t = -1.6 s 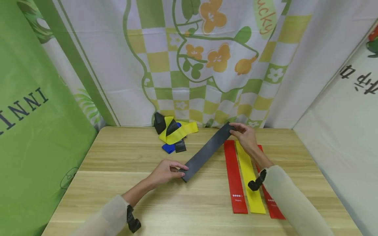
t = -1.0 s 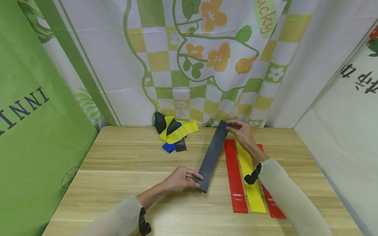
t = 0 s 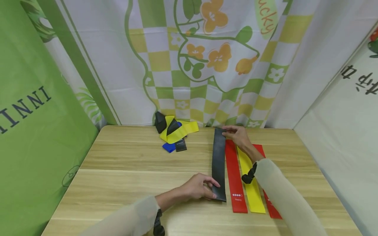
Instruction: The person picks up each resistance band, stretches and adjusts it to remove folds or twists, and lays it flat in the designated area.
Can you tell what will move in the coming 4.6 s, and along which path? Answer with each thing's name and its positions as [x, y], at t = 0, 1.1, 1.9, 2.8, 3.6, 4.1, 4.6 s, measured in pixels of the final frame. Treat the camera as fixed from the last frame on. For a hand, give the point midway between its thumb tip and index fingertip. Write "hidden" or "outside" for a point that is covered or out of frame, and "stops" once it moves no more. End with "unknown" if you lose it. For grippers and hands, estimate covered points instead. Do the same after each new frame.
black resistance band: [219, 164] [219, 171] stops
left hand: [220, 192] [224, 199] [220, 197] [183, 140] [169, 131] [170, 131] [167, 130]
right hand: [224, 131] [221, 138] [220, 137] [208, 131] [199, 128] stops

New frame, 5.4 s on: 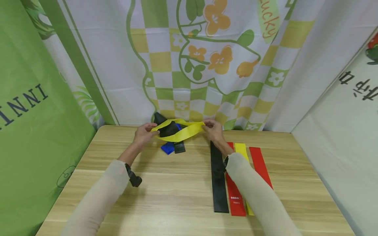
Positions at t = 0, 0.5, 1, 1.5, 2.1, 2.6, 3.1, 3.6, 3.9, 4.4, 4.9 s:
yellow resistance band: [180, 135] [181, 131] [185, 132] [187, 136] [190, 142] [190, 142] [193, 146] [194, 146] [195, 146] [193, 149] [188, 131]
left hand: [161, 128] [162, 123] [166, 123] [167, 128] [173, 137] [175, 135] [177, 140] [179, 139] [179, 134] [172, 126] [167, 118]
right hand: [204, 125] [206, 122] [211, 121] [212, 121] [214, 121] [213, 120] [213, 119] [214, 121] [214, 123] [214, 129] [211, 138]

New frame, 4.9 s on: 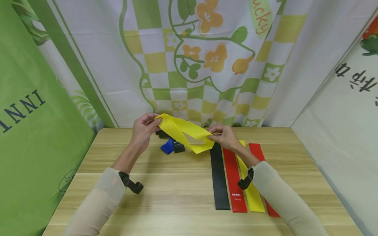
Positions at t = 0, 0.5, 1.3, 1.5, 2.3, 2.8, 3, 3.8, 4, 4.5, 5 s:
yellow resistance band: [185, 130] [179, 130] [180, 133] [179, 135] [178, 143] [182, 147] [184, 149] [192, 153] [193, 155] [197, 160] [201, 165]
left hand: [165, 118] [162, 113] [166, 104] [166, 103] [167, 107] [171, 112] [174, 112] [182, 121] [185, 122] [193, 127] [200, 134]
right hand: [210, 136] [207, 141] [198, 149] [198, 149] [196, 164] [196, 170] [198, 172] [204, 176] [205, 178] [206, 183] [206, 188]

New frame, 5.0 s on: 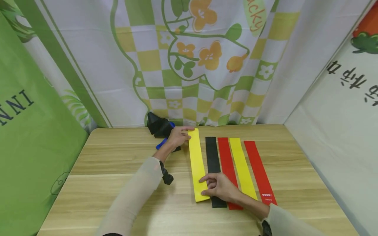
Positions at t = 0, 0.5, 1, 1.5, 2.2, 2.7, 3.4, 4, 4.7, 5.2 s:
left hand: [196, 133] [198, 138] [200, 140] [200, 141] [199, 139] [198, 136] [172, 124] [154, 119] [152, 124] [155, 124]
right hand: [202, 186] [202, 190] [202, 192] [202, 193] [203, 194] [202, 185] [193, 164] [186, 146] [180, 141] [177, 142]

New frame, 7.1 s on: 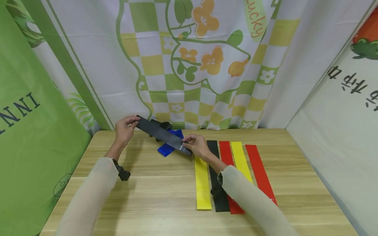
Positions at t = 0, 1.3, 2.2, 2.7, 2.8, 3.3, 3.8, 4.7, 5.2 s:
black resistance band with white print: [164, 136] [175, 158] [183, 171] [185, 173] stops
left hand: [143, 120] [170, 126] [185, 139] [188, 142] [188, 143] [189, 144] [189, 145] [184, 142] [172, 143]
right hand: [185, 143] [186, 181] [186, 195] [187, 197] [188, 198] [187, 199] [188, 199] [189, 188] [191, 169]

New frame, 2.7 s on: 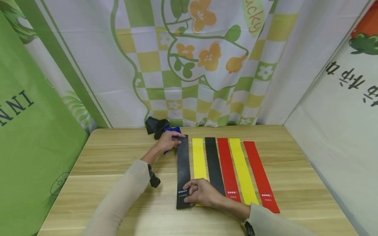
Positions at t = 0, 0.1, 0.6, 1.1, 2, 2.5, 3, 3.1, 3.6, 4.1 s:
blue resistance band: [174, 130] [174, 130] [174, 130] [174, 130] [174, 130] [174, 130] [174, 130] [174, 130] [165, 139] [164, 139]
left hand: [186, 140] [186, 140] [187, 141] [188, 142] [183, 139] [170, 140] [164, 144] stops
right hand: [186, 194] [186, 195] [186, 196] [186, 196] [187, 185] [189, 166] [187, 149] [185, 146] [181, 133] [177, 128]

